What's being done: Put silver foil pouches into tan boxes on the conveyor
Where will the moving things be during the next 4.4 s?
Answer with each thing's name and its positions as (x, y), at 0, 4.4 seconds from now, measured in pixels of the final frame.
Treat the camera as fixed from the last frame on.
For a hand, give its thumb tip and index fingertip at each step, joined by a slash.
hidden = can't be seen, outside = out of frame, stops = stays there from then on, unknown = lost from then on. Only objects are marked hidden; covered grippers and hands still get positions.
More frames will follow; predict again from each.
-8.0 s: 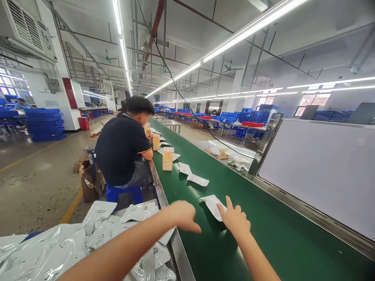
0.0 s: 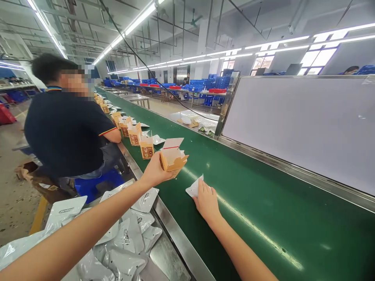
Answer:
right hand: (195, 199)/(200, 180) outside

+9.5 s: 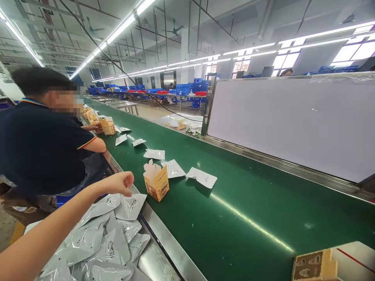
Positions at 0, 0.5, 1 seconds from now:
tan cardboard box: (156, 182) (170, 191) (192, 191)
silver foil pouch: (202, 178) (201, 177) (217, 191)
left hand: (133, 197)/(136, 185) (164, 202)/(172, 180) (191, 197)/(193, 181)

